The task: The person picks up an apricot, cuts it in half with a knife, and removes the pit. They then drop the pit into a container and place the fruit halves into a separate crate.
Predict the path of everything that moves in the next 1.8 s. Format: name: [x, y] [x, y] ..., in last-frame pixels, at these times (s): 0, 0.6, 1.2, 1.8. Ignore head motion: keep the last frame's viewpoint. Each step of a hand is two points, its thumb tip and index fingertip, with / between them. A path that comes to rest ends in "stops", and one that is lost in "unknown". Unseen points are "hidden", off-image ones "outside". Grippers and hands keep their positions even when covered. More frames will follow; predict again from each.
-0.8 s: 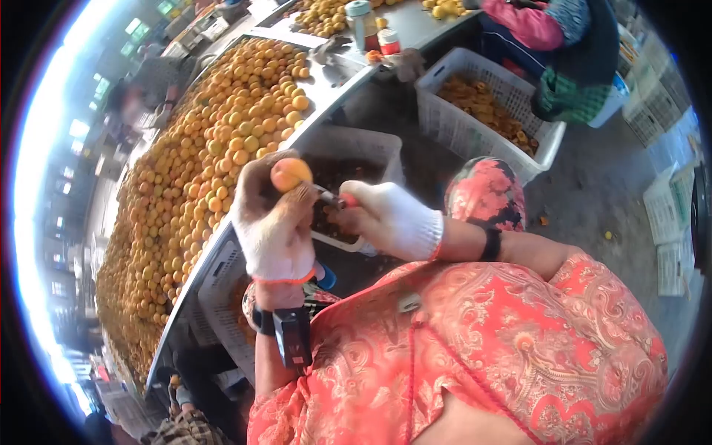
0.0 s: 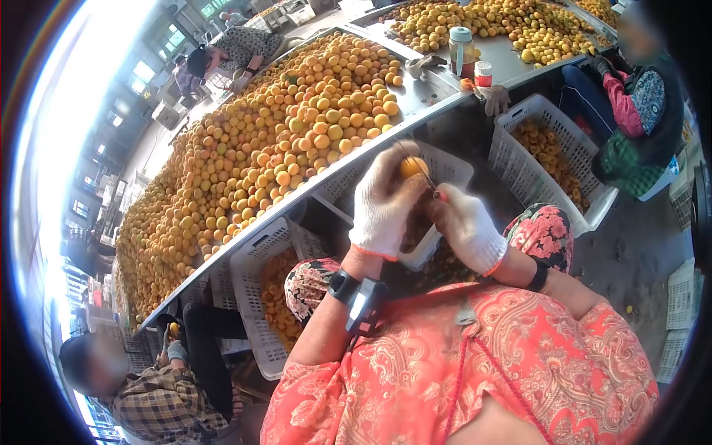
orange apricot: [414, 169] [413, 187] [423, 184] [432, 182]
small red-handled knife: [435, 191] [455, 163] [450, 166] [462, 161]
left hand: [421, 173]/[416, 150] [406, 185]/[416, 166] [441, 198]/[432, 164] [410, 172]/[428, 169]
right hand: [432, 205]/[431, 206] [443, 171]/[440, 180] [440, 175]/[437, 180] [452, 175]/[451, 173]

